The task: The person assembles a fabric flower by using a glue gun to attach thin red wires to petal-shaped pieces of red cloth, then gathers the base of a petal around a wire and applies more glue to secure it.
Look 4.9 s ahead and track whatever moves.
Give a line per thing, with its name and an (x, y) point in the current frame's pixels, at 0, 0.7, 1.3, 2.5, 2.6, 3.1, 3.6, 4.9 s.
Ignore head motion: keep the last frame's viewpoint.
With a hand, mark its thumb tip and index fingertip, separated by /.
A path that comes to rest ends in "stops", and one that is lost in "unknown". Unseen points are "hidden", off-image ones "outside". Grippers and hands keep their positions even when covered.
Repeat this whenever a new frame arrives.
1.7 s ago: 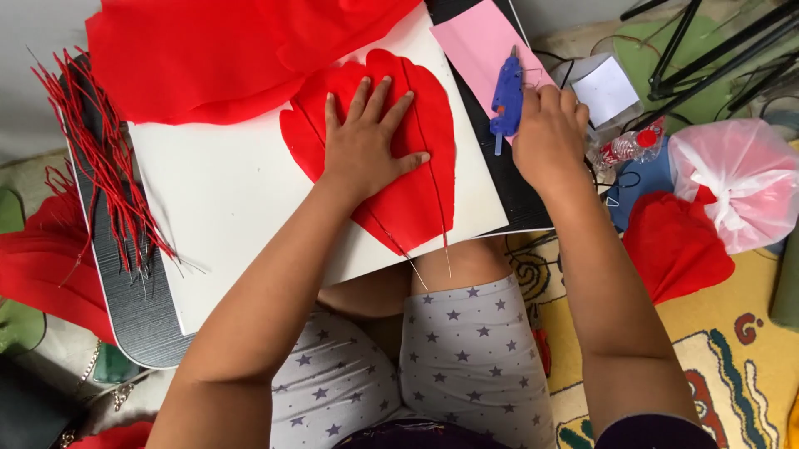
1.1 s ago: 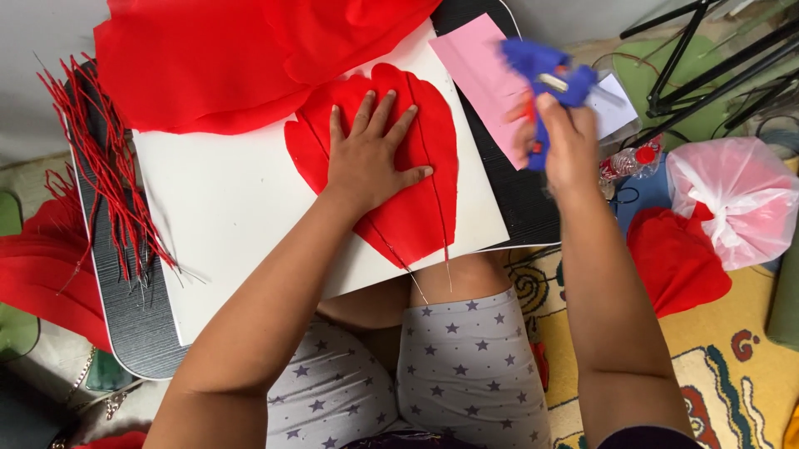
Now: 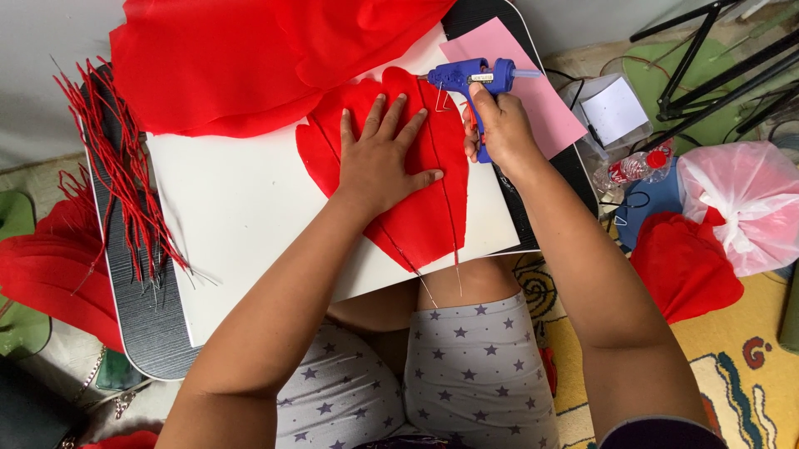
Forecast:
blue hot glue gun: (474, 82) (475, 88) (473, 79) (482, 104) (483, 104) (482, 86) (489, 120) (495, 138)
right hand: (472, 82)/(462, 116) (475, 92)/(471, 130) (470, 85)/(464, 120) (480, 109)/(478, 146) (482, 110)/(478, 145) (481, 93)/(482, 130) (490, 127)/(485, 158) (498, 143)/(497, 179)

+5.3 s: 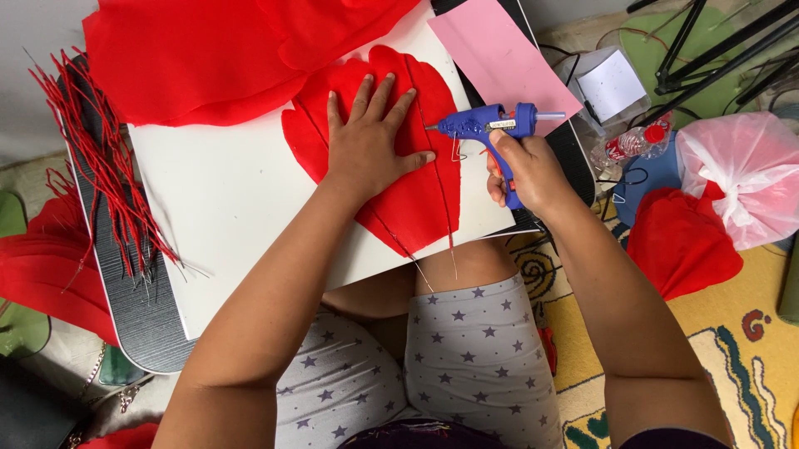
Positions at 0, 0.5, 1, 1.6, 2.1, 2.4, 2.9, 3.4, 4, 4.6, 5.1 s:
blue hot glue gun: (489, 126) (494, 139) (486, 117) (494, 138) (500, 148) (502, 153) (505, 171) (504, 167) (509, 177) (513, 193) (514, 200)
right hand: (493, 133)/(493, 170) (498, 147)/(498, 180) (490, 124)/(478, 153) (498, 144)/(495, 177) (504, 154)/(502, 186) (505, 160)/(503, 192) (509, 178)/(498, 205) (507, 175)/(499, 205) (511, 184)/(511, 217) (515, 205)/(514, 231) (516, 212)/(499, 227)

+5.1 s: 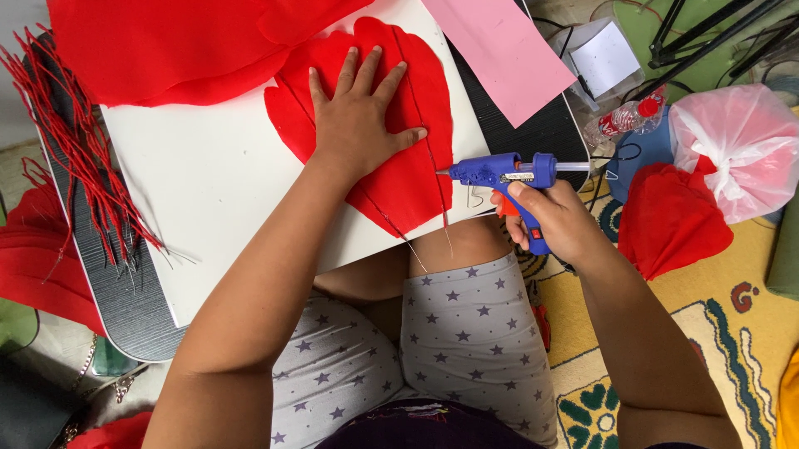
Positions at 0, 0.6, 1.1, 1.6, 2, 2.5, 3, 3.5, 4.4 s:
blue hot glue gun: (507, 175) (510, 180) (514, 188) (517, 201) (520, 208) (490, 255) (521, 72) (511, 70) (511, 70)
right hand: (509, 186)/(492, 203) (513, 192)/(509, 222) (518, 201)/(513, 225) (519, 212)/(520, 240) (522, 219)/(524, 246) (497, 284)/(500, 247) (553, 79)/(554, 76) (517, 123)/(518, 93) (449, 223)/(445, 207)

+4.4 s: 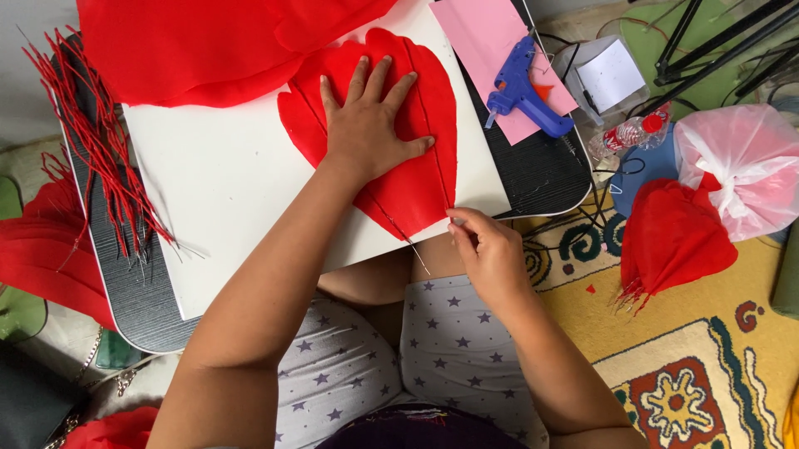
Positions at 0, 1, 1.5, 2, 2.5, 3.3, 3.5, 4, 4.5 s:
left hand: (433, 142)/(413, 74) (428, 180)/(409, 75) (433, 193)/(424, 106) (433, 204)/(417, 107) (438, 202)/(418, 113) (444, 202)/(418, 110) (444, 200)/(418, 109) (444, 192)/(421, 113) (442, 199)/(420, 115)
right hand: (452, 228)/(448, 213) (438, 237)/(443, 220) (442, 236)/(440, 221) (479, 163)/(471, 160) (421, 82)/(414, 79) (415, 49)/(400, 53) (411, 45)/(400, 53) (426, 54)/(410, 52) (427, 87)/(424, 87)

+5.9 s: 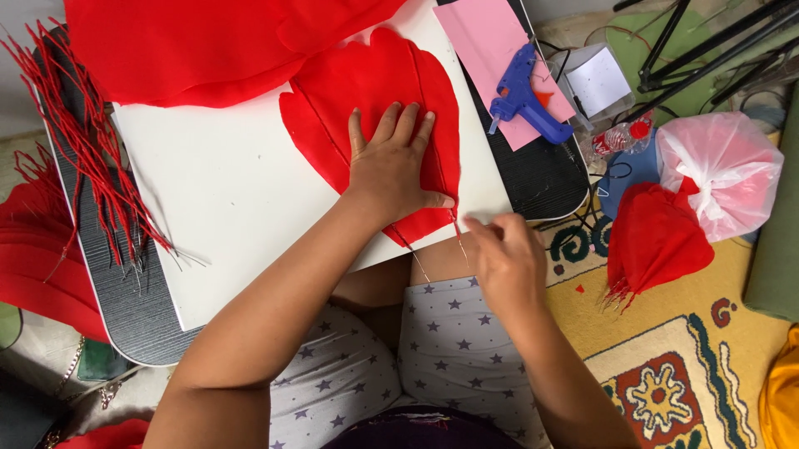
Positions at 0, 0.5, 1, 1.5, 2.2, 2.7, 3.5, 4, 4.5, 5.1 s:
left hand: (451, 206)/(431, 119) (449, 208)/(433, 122) (448, 207)/(432, 121) (428, 134)/(432, 118) (434, 151)/(428, 108) (427, 153)/(431, 88) (373, 297)/(376, 299) (367, 338)/(385, 324) (336, 304)/(341, 300) (275, 108)/(255, 90)
right hand: (480, 235)/(468, 225) (480, 249)/(455, 227) (469, 237)/(467, 226) (474, 218)/(472, 203) (445, 212)/(467, 150) (547, 219)/(573, 201) (467, 323)/(423, 308) (446, 354)/(399, 317) (400, 349)/(353, 294) (544, 209)/(533, 246)

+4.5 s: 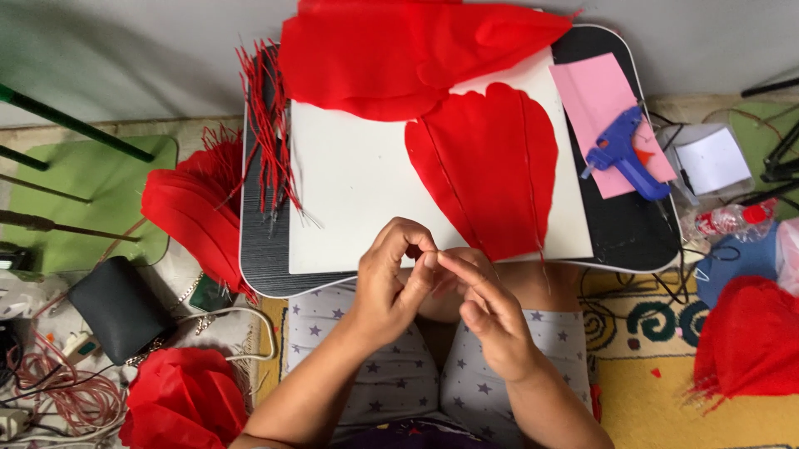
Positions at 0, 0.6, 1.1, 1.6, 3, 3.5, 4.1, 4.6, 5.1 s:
left hand: (429, 253)/(431, 256) (405, 121)/(395, 105) (399, 84)/(402, 64) (452, 129)/(449, 110) (336, 24)/(278, 8) (363, 11)/outside outside/(360, 0) (355, 10)/outside (354, 25)/(361, 17)
right hand: (468, 306)/(439, 259) (622, 247)/(604, 280) (548, 255)/(546, 281) (523, 286)/(488, 276) (536, 272)/(554, 236) (536, 265)/(554, 233) (534, 265)/(549, 232) stops

